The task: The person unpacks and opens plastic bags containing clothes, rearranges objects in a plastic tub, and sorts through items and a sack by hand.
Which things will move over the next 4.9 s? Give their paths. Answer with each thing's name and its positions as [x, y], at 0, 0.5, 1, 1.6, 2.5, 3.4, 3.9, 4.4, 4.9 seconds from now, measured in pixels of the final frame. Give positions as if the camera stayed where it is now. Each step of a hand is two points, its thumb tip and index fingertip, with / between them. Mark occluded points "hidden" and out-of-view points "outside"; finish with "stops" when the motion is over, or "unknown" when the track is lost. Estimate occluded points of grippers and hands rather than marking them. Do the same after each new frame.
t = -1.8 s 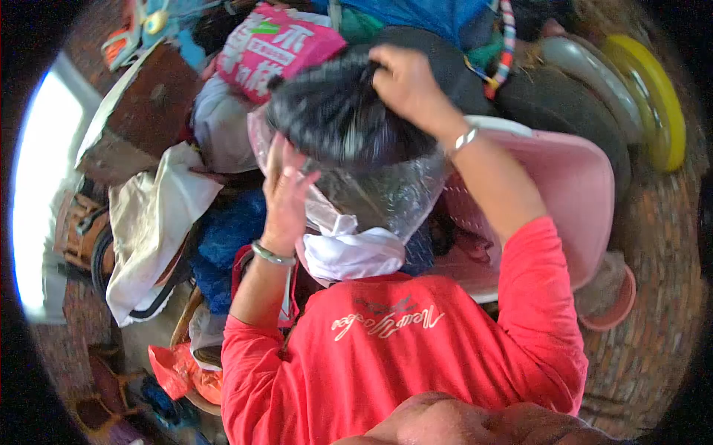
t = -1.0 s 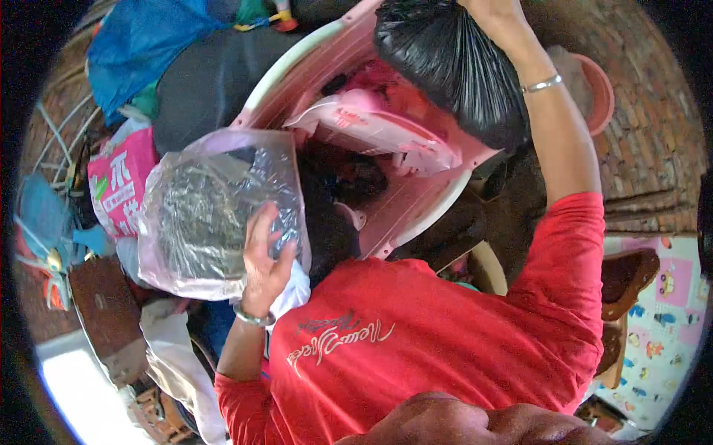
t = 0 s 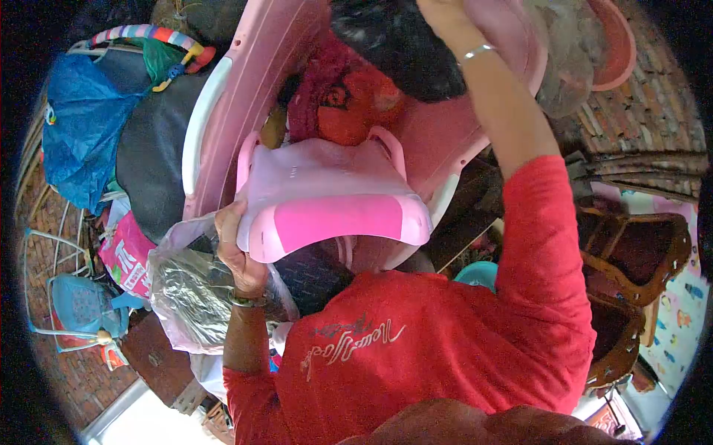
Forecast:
black plastic bag: [396, 44] [382, 66] [382, 66] [382, 66] [382, 66] hidden hidden hidden hidden
pink plastic bath seat: [329, 200] [319, 203] [314, 203] [314, 198] [285, 229] [172, 383] stops
orange plastic bag: [356, 106] [356, 106] [358, 95] [358, 98] [296, 76] [193, 437] outside outside [169, 437]
translucent white bag with red print, holding baby clothes: hidden hidden hidden hidden hidden hidden [175, 354] [183, 346] [187, 333]
left hand: [258, 232]/[243, 200] [246, 226]/[234, 203] [225, 223]/[216, 220] [218, 231]/[214, 229] [237, 214]/[206, 193] [192, 393]/[173, 395] [201, 370]/[189, 362] [216, 370]/[205, 364] [197, 357]/[182, 348]
right hand: outside [394, 131]/[397, 130] [369, 122]/[372, 114] [369, 114]/[370, 115] unknown

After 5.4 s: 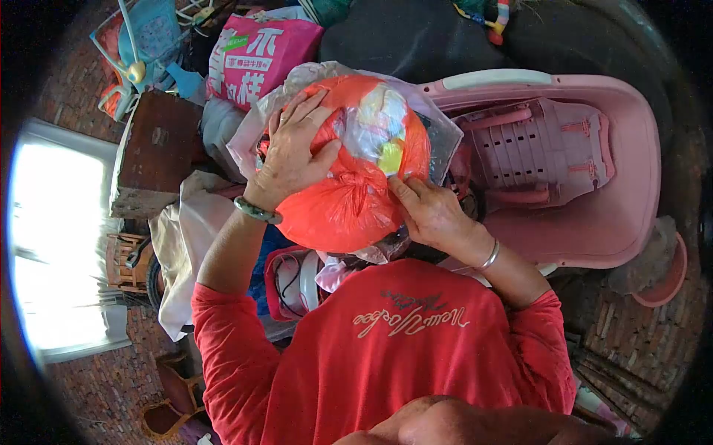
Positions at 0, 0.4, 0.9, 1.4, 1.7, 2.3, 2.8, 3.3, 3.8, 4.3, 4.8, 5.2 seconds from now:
orange plastic bag: [348, 167] [347, 169] [326, 175] [298, 186] [305, 181] [289, 192] [308, 172] [279, 194] [285, 207] [306, 190] [330, 182] [343, 193]
translucent white bag with red print, holding baby clothes: [375, 125] [377, 124] [361, 112] [333, 107] [338, 105] [322, 111] [306, 157] [293, 200] [298, 180] [318, 149] [315, 125] [317, 131]
left hand: [332, 144]/[332, 101] [337, 168]/[347, 130] [327, 159]/[340, 128] [308, 161]/[296, 114] [332, 166]/[319, 115] [326, 166]/[315, 112] [286, 223]/[282, 177] [214, 252]/[219, 237] [222, 264]/[231, 245] [309, 186]/[316, 146] [288, 172]/[279, 114] [280, 205]/[259, 164]
right hand: [409, 210]/[394, 176] [415, 203]/[402, 177] [396, 157]/[391, 131] [351, 134]/[354, 140] [357, 128]/[357, 131] [374, 106]/[358, 95] [431, 113]/[417, 89] [443, 129]/[433, 86] [360, 84]/[358, 83] [306, 22]/[293, 16] [362, 75]/[361, 69] [409, 95]/[407, 88]

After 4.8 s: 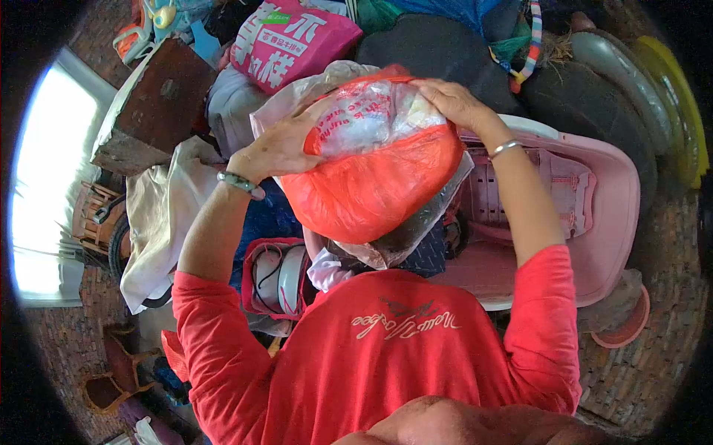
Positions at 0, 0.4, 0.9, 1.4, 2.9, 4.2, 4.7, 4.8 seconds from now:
orange plastic bag: [373, 178] [372, 192] [351, 219] [346, 226] [357, 226] stops
translucent white bag with red print, holding baby clothes: [368, 120] [359, 127] [359, 127] [360, 154] [355, 158] [361, 147] [353, 151] [344, 155]
small white cloth: [328, 269] [328, 269] [328, 269] [328, 269] [269, 262] [308, 244] [275, 255] [275, 258]
left hand: [327, 158]/[336, 98] [301, 190]/[288, 143] [295, 211]/[292, 181] [291, 222]/[279, 194] [256, 217]/[250, 179] [305, 183]/[295, 146] [228, 192]/[230, 173] [225, 194]/[227, 173]
right hand: [419, 90]/[414, 84] [444, 119]/[442, 112] [417, 216]/[409, 206] [395, 206]/[379, 190] [379, 173]/[371, 164] [419, 146]/[414, 141] [468, 122]/[458, 97] [418, 145]/[399, 111]

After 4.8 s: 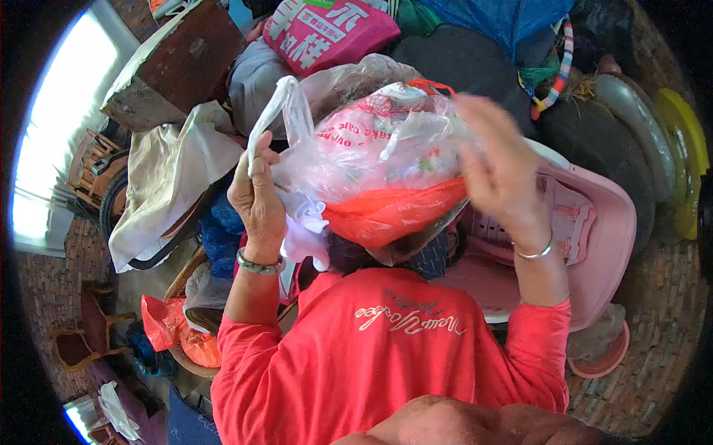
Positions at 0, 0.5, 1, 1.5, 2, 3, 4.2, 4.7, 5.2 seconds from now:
translucent white bag with red print, holding baby clothes: [379, 145] [374, 161] [365, 153] [380, 137] [376, 156] [404, 152] [400, 145] [406, 142] [407, 185]
small white cloth: [304, 231] [284, 242] [266, 253] [272, 251] [284, 248] [297, 234] [302, 251] [305, 249] [277, 277]
left hand: [259, 156]/[264, 136] [194, 169]/[222, 143] [181, 193]/[246, 151] [195, 190]/[256, 152] [203, 191]/[266, 147] [219, 162]/[269, 123] [196, 188]/[242, 131] [207, 197]/[264, 174] [212, 254]/[271, 244]
right hand: [468, 148]/[459, 113] [404, 242]/[389, 226] [431, 141]/[403, 107] [379, 186]/[354, 165] [436, 164]/[429, 138] [401, 204]/[390, 179] [448, 131]/[434, 115] [449, 124]/[449, 98] [466, 268]/[457, 247]

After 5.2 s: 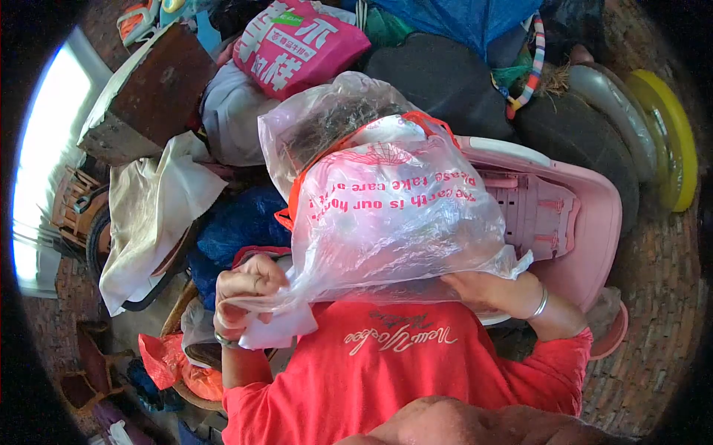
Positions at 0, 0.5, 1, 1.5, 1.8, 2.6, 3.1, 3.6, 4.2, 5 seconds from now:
translucent white bag with red print, holding baby clothes: [396, 211] [396, 204] [415, 197] [426, 203] [454, 221] [380, 199] [370, 199] [375, 190] [422, 190] [448, 225]
small white cloth: [278, 320] [273, 306] [276, 288] [272, 297] [292, 320] [282, 324] [279, 313] [290, 295] [357, 310] [365, 283]
left hand: [212, 308]/[268, 290] [198, 238]/[243, 217] [203, 225]/[236, 192] [178, 247]/[206, 241] [167, 297]/[208, 289] [232, 298]/[177, 225] [246, 295]/[162, 225] [252, 270]/[165, 214] [365, 241]/[370, 143] [436, 186]/[424, 192]
right hand: [461, 282]/[450, 263] [475, 246]/[463, 207] [537, 184]/[546, 143] [555, 206]/[550, 186] [601, 250]/[580, 194] [391, 243]/[380, 226] [393, 233]/[364, 211] [412, 205]/[403, 181] [493, 170]/[492, 157] [462, 181]/[442, 150]

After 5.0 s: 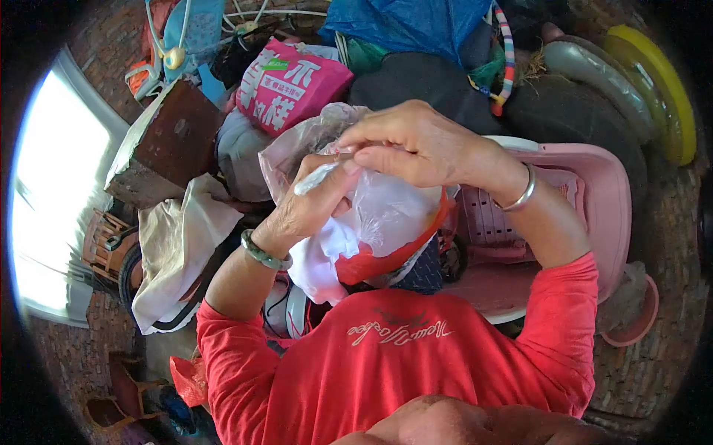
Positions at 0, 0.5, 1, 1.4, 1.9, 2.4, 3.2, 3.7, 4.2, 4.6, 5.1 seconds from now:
translucent white bag with red print, holding baby clothes: [388, 206] [375, 200] [357, 197] [366, 198] [367, 200] [369, 205] [353, 192] [356, 180] stops
small white cloth: [321, 258] [316, 261] [306, 260] [301, 258] [305, 263] [306, 259] [312, 258] [320, 261] [323, 239] [407, 197] [395, 232]
left hand: [360, 173]/[364, 182] [322, 168]/[350, 169] [319, 166]/[337, 167] [346, 198]/[356, 192] [338, 161]/[335, 124] [348, 162]/[340, 136] [316, 179]/[319, 157] [312, 187]/[312, 168] [321, 261]/[303, 217] [388, 275]/[369, 209] [411, 256]/[411, 216]
right hand: [364, 160]/[345, 142] [371, 154]/[375, 145] [350, 198]/[345, 164] [368, 168]/[352, 163] [361, 156]/[337, 148] [347, 172]/[337, 167] [373, 155]/[359, 149] [353, 238]/[350, 228] [348, 273]/[331, 217] [425, 192]/[417, 179] [415, 266]/[399, 191]

